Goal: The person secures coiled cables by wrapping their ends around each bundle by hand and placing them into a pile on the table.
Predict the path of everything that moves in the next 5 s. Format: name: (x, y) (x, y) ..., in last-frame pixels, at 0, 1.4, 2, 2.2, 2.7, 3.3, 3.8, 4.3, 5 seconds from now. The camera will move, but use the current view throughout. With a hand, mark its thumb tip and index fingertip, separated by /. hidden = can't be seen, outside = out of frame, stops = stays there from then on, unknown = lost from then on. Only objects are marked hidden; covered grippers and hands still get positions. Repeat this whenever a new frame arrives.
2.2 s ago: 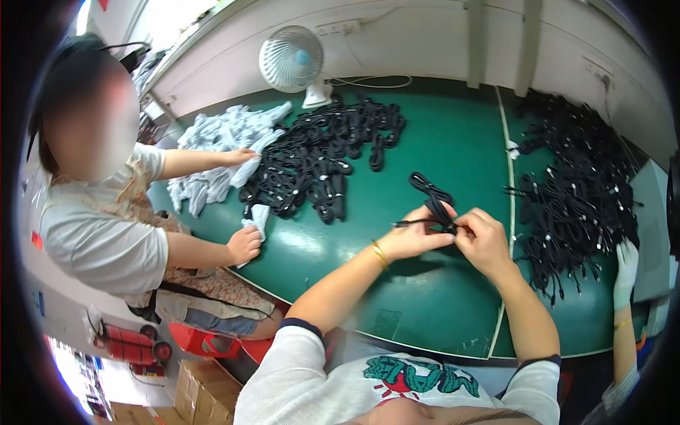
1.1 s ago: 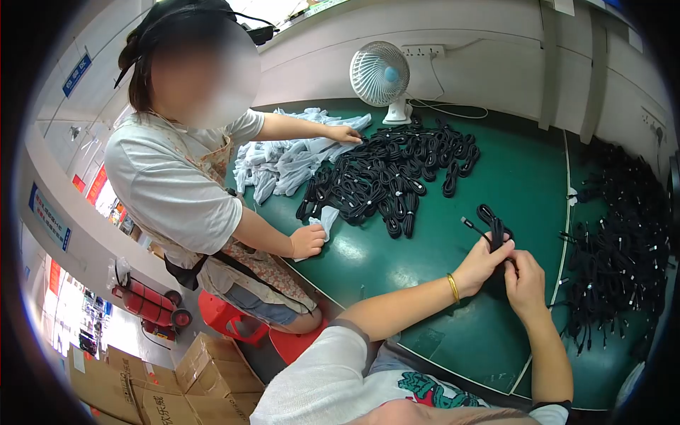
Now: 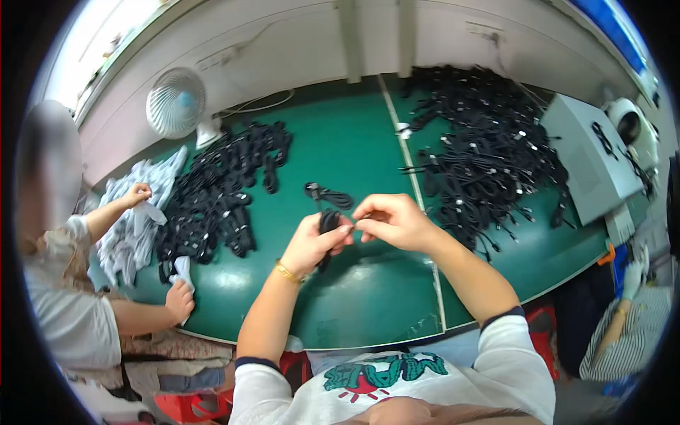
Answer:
coiled black cable: (329, 195) (329, 215) (346, 224) (345, 236) (336, 233) (333, 237) (332, 255) (324, 242) (327, 217)
left hand: (346, 227)/(349, 228) (321, 215)/(324, 200) (352, 226)/(350, 208) (353, 238)/(353, 221) (341, 217)/(346, 219) (336, 228)/(343, 225) (350, 235)/(356, 246) (302, 203)/(314, 204) (327, 220)/(335, 211)
right hand: (359, 223)/(356, 222) (376, 190)/(375, 187) (359, 215)/(355, 192) (355, 222)/(350, 203) (355, 230)/(354, 224) (376, 199)/(378, 198) (367, 225)/(366, 224) (347, 256)/(349, 207) (351, 237)/(347, 229)

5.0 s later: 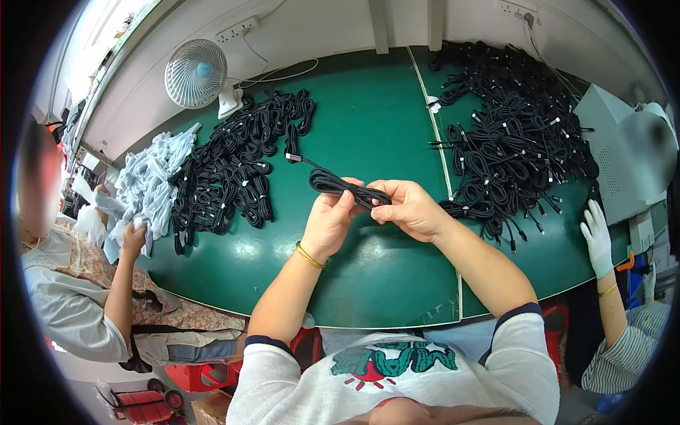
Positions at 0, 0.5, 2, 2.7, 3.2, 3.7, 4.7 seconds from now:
coiled black cable: (348, 189) (339, 186) (328, 214) (347, 206) (342, 200) (343, 209) (250, 168)
left hand: (348, 193)/(357, 183) (344, 190)/(345, 179) (301, 167)/(306, 192) (369, 212)/(368, 217) (361, 199)/(356, 211) (360, 201)/(366, 191) (277, 169)/(259, 159)
right hand: (372, 212)/(368, 203) (367, 213)/(377, 188) (348, 244)/(352, 238) (382, 212)/(387, 212) (369, 201)/(373, 198) (383, 190)/(380, 184) (510, 103)/(522, 92)

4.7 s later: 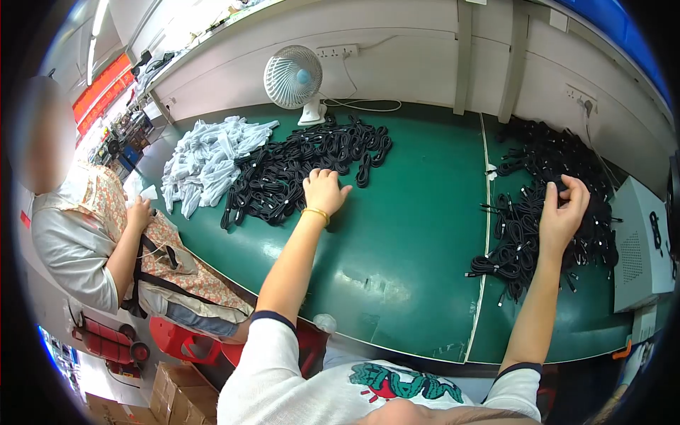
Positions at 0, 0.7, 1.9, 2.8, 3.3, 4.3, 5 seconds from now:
coiled black cable: hidden (419, 227) (412, 239) (423, 243) (412, 238) (415, 242) (403, 259)
left hand: (348, 188)/(335, 174) (414, 232)/(412, 218) (417, 234)/(422, 229) (426, 255)/(423, 239) (421, 236)/(415, 234) (426, 246)/(418, 247) (423, 247)/(424, 255)
right hand: (552, 184)/(563, 176) (432, 246)/(433, 216) (427, 241)/(430, 244) (430, 239)/(433, 238) (424, 242)/(425, 243) (453, 225)/(453, 226) (437, 238)/(440, 240)

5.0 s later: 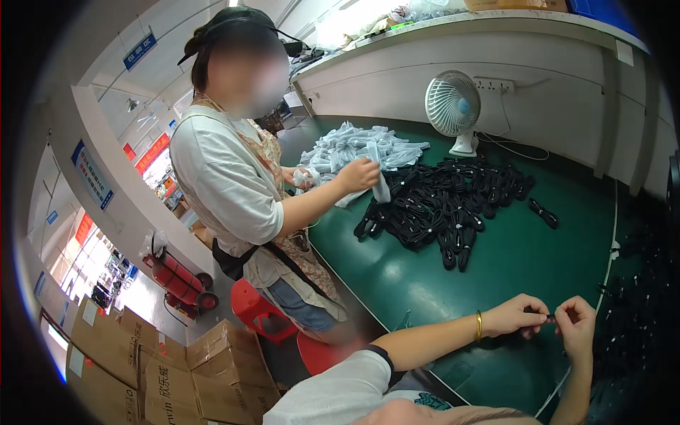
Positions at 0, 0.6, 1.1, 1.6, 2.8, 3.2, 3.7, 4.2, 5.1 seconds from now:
coiled black cable: (523, 321) (512, 338) (536, 284) (536, 285) (528, 291) (514, 274) (529, 319) (533, 324) (540, 347)
left hand: (545, 315)/(541, 323) (544, 315)/(537, 326) (532, 282)/(540, 263) (534, 287)/(540, 289) (535, 280)/(537, 292) (525, 258)/(524, 268) (535, 306)/(535, 306) (539, 316)/(538, 319) (558, 338)/(544, 358)
right hand: (558, 309)/(560, 313) (550, 322)/(554, 322) (541, 310)/(546, 294) (550, 305)/(543, 296) (528, 315)/(533, 310) (539, 319)/(546, 320) (550, 328)/(556, 326) (547, 331)/(553, 331) (551, 327)/(552, 316)

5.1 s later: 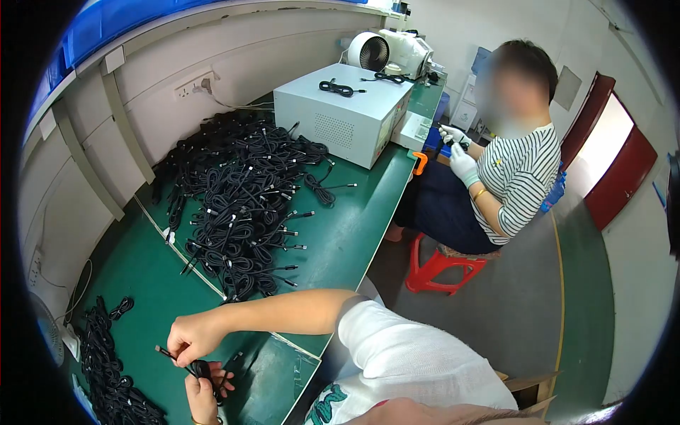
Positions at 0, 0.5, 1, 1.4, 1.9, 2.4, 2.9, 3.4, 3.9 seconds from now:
coiled black cable: (205, 377) (210, 379) (207, 375) (205, 382) (135, 404) hidden hidden hidden hidden
coiled black cable: hidden hidden hidden hidden hidden (152, 371) (169, 376) (174, 367) (179, 368)
left hand: (193, 362)/(217, 371) (199, 369)/(216, 373) (206, 370)/(214, 377) (200, 369)/(212, 383) (140, 394)/(129, 401) (143, 373)/(143, 361) (154, 371)/(153, 356) (166, 364)/(165, 348) (174, 366)/(170, 353)
right hand: (185, 367)/(178, 360) (187, 369)/(185, 365) (189, 371)/(192, 367) (171, 355)/(174, 355) (188, 181)/(191, 185) (177, 357)/(161, 338) (182, 371)/(159, 349) (180, 359)/(164, 340) (173, 348)/(159, 336)

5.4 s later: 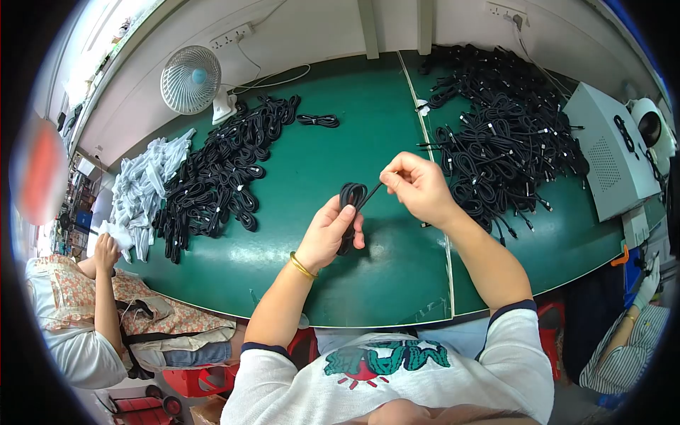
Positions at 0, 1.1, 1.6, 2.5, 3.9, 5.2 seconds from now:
coiled black cable: (348, 216) (330, 223) (330, 199) (334, 200) (328, 213) hidden
left hand: (350, 205)/(361, 204) (303, 184)/(314, 185) (328, 199)/(344, 189) (344, 200)/(346, 189) (352, 216)/(354, 219) (356, 214)/(364, 192)
right hand: (382, 176)/(385, 179) (349, 238)/(352, 202) (358, 212)/(354, 203) (356, 208)/(358, 203) (370, 214)/(371, 211) (382, 190)/(371, 167)

